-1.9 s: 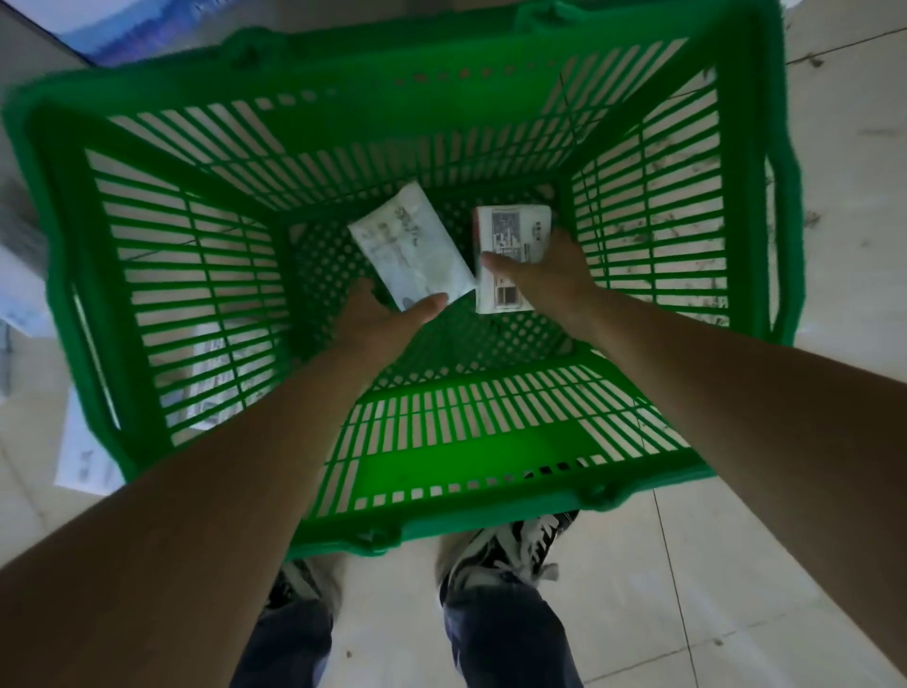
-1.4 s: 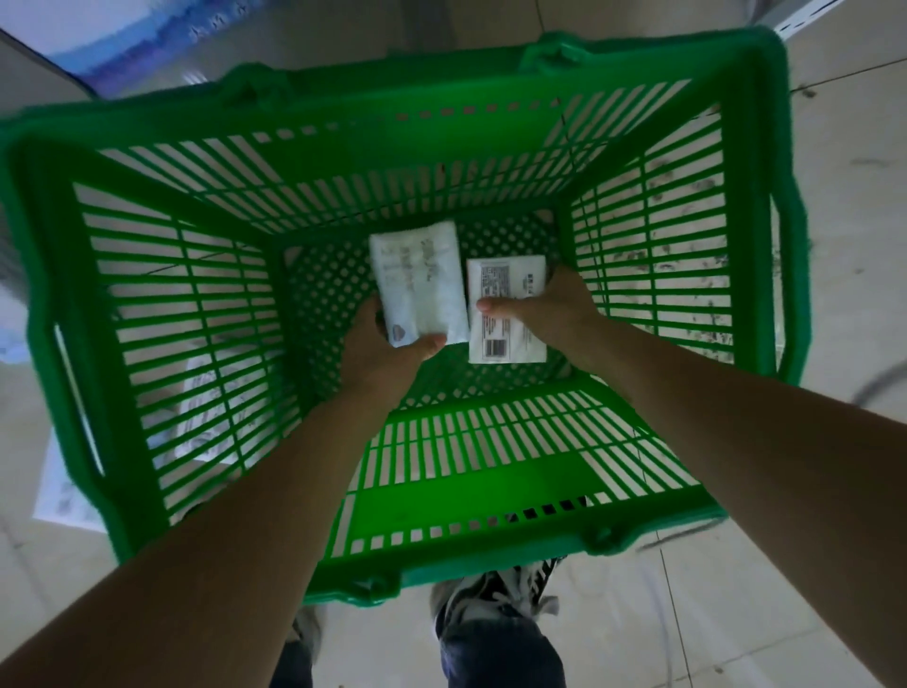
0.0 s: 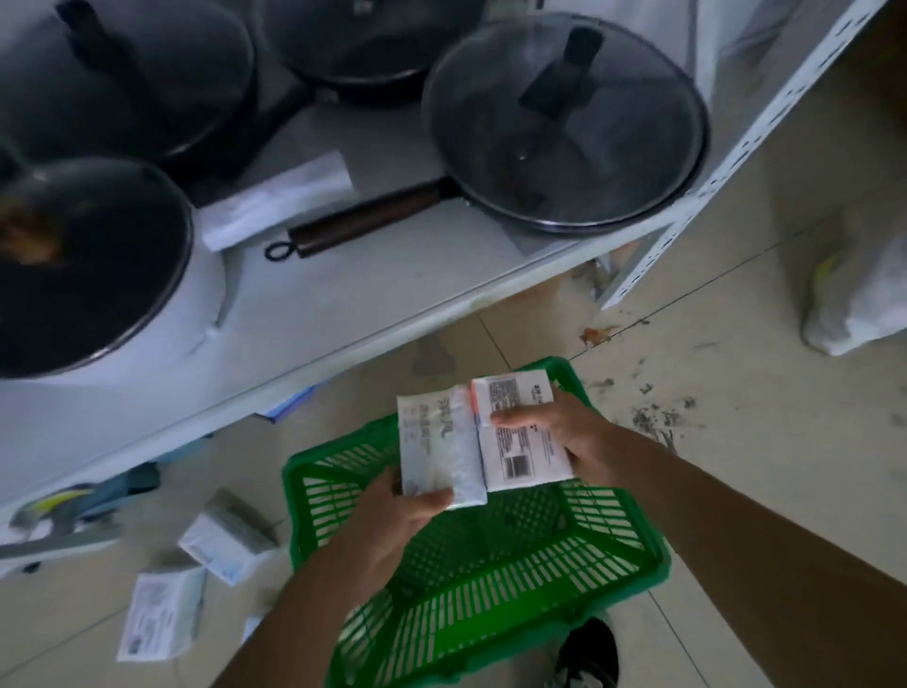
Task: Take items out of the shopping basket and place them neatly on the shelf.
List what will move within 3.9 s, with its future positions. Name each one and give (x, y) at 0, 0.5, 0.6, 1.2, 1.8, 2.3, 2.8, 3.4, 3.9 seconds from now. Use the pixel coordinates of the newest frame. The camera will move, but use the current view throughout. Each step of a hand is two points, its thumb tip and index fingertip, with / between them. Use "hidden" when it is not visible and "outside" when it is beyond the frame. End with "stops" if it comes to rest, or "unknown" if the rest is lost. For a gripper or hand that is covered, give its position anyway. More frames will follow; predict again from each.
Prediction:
pale blue-green tissue pack: (441, 447) (393, 271) hidden hidden hidden hidden hidden hidden hidden
white and orange tissue pack with barcode: (520, 428) (803, 110) hidden hidden hidden hidden hidden hidden hidden
left hand: (461, 506)/(442, 464) (441, 549)/(405, 351) unknown
right hand: (491, 433)/(492, 421) outside/(604, 168) unknown

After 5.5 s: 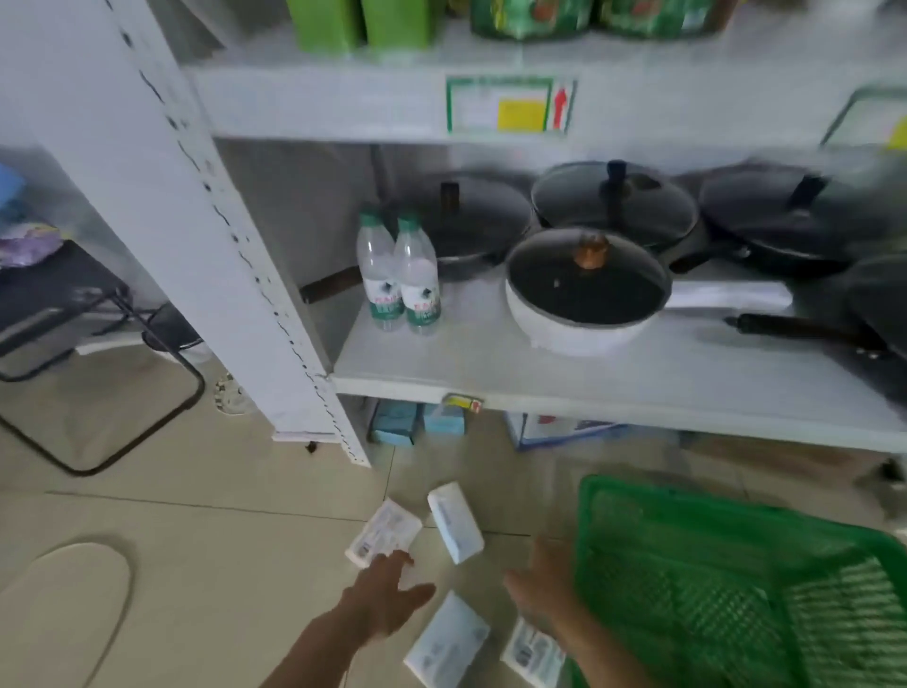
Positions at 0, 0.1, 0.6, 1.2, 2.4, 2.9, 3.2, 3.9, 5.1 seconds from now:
light blue tissue pack: (448, 643) (448, 643) (457, 623) (447, 607) (433, 492) outside hidden hidden outside
white tissue pack with barcode: (534, 654) (534, 654) (519, 628) (504, 603) (514, 504) outside hidden hidden outside
left hand: (433, 588)/(413, 573) (447, 610)/(426, 591) (482, 637)/(466, 624) (470, 606)/(457, 601) (453, 505)/(434, 498) unknown
right hand: (507, 571)/(530, 548) (511, 581)/(532, 568) unknown

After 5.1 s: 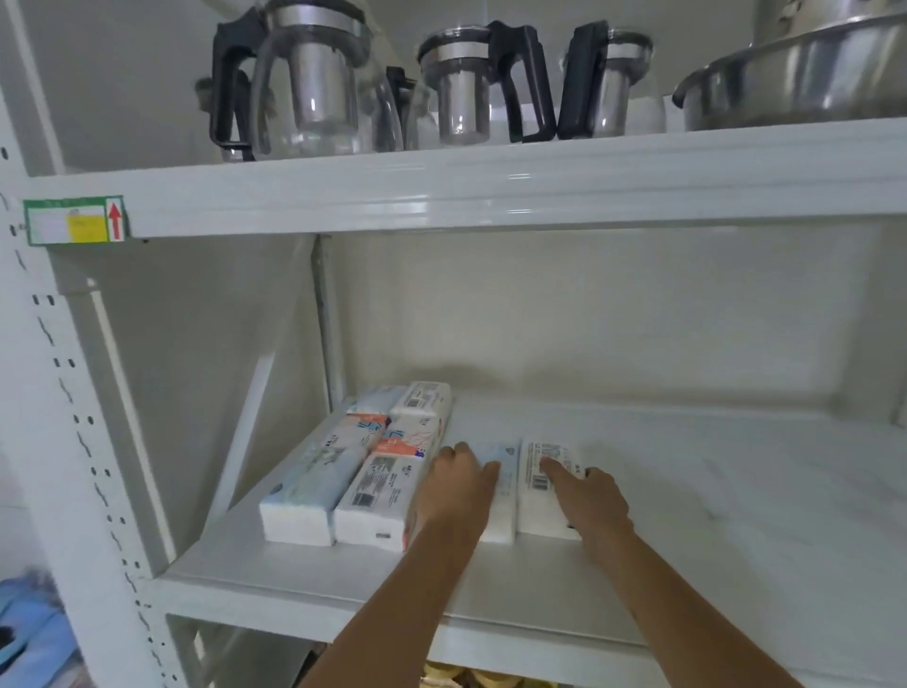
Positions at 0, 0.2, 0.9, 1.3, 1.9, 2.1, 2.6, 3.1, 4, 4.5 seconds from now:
light blue tissue pack: (497, 489) (507, 485) (475, 424) (472, 409) stops
white tissue pack with barcode: (550, 487) (552, 485) (530, 429) (518, 413) stops
left hand: (492, 459)/(468, 464) (505, 450)/(490, 437) (529, 454)/(484, 428) (518, 431)/(476, 416) (496, 475)/(492, 434) (450, 578)/(447, 531) outside outside outside outside
right hand: (542, 456)/(563, 484) (552, 446)/(583, 446) (491, 501)/(520, 430) (478, 492)/(509, 411) (467, 522)/(483, 474) (468, 612)/(472, 569) outside outside outside outside

